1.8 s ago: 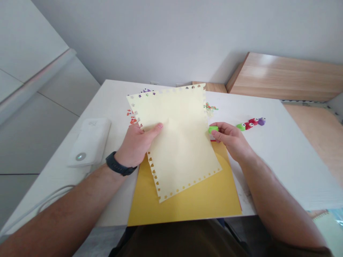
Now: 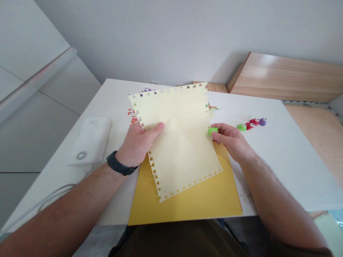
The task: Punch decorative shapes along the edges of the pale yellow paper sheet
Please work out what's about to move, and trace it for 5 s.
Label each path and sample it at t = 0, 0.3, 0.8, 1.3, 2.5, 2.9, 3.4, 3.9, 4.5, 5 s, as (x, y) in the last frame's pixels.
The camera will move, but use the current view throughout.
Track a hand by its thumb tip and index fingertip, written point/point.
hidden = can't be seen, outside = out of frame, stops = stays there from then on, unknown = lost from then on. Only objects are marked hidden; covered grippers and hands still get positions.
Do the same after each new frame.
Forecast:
left hand: (171, 122)/(166, 116) (172, 123)/(166, 115) (171, 123)/(165, 115) (169, 126)/(166, 116) (170, 129)/(168, 120) (171, 129)/(169, 120) (171, 130)/(170, 120) (171, 129)/(170, 119) (173, 129)/(170, 119) (171, 130)/(171, 121)
right hand: (212, 134)/(210, 129) (210, 135)/(209, 130) (209, 137)/(208, 131) (207, 138)/(208, 132) stops

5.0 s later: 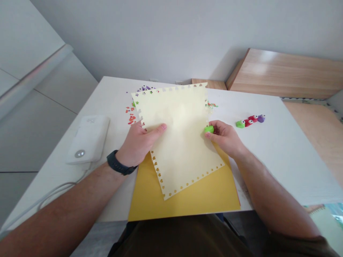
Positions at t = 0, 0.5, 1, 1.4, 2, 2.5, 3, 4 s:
green craft punch: (209, 129) (215, 123) (216, 122) (218, 124) (215, 122) (213, 124) (220, 119) (224, 118)
right hand: (204, 135)/(206, 129) (213, 126)/(213, 121) (217, 124)/(214, 118) (221, 125)/(218, 119) (215, 121)/(217, 118) (215, 122)/(216, 120) (224, 116)/(224, 116) (230, 111)/(227, 118)

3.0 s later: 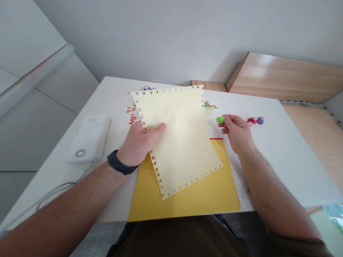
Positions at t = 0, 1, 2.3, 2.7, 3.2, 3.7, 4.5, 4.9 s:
right hand: (224, 117)/(224, 118) (230, 113)/(227, 119) (225, 113)/(222, 118) (227, 113)/(224, 121) (226, 114)/(222, 123) (226, 114)/(221, 124) (227, 116)/(227, 117) (217, 125)/(215, 124)

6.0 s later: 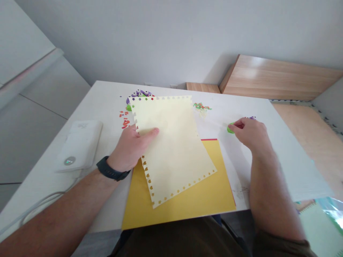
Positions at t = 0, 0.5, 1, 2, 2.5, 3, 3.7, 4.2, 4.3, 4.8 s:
pale yellow paper sheet: (169, 147) (173, 150) (179, 158) (180, 177) (182, 165) (181, 165) (180, 161) (180, 159) (180, 159) (177, 156)
green craft punch: (129, 108) (129, 108) (129, 108) (131, 110) (151, 100) (190, 127) (194, 133) (202, 130) stops
left hand: (163, 132)/(161, 123) (163, 131)/(164, 123) (165, 138)/(171, 130) (166, 140)/(169, 135) (167, 140)/(171, 134) (169, 142)/(174, 133) (169, 140)/(172, 129) (167, 137)/(172, 129) stops
right hand: (231, 126)/(234, 129) (229, 122)/(233, 121) (205, 119)/(207, 117) (133, 109)/(132, 105) (148, 105)/(150, 94) (187, 133)/(187, 120) (191, 141)/(193, 129) (201, 136)/(203, 125) (202, 135)/(204, 125) (203, 141)/(203, 127)

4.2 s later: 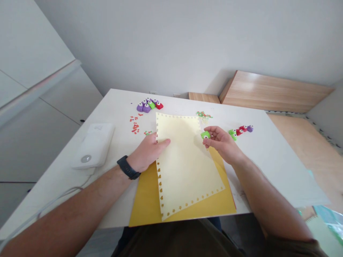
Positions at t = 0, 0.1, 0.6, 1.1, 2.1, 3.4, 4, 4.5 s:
pale yellow paper sheet: (184, 161) (185, 161) (182, 158) (179, 153) (177, 147) stops
left hand: (174, 140)/(177, 134) (174, 141)/(177, 133) (173, 142)/(176, 133) (171, 139)/(172, 130) (167, 135)/(166, 124) (166, 134)/(166, 124) (168, 133)/(167, 125) (169, 134)/(167, 127)

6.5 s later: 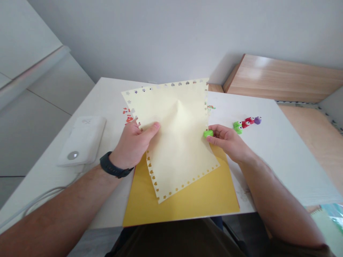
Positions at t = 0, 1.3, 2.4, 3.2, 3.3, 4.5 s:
green craft punch: (208, 133) (209, 133) (212, 129) (217, 122) (215, 124) (218, 118)
right hand: (206, 138)/(206, 132) (205, 137)/(206, 132) (212, 131)/(210, 125) (213, 126)/(215, 118) (213, 127)/(213, 118) (218, 122)/(219, 114)

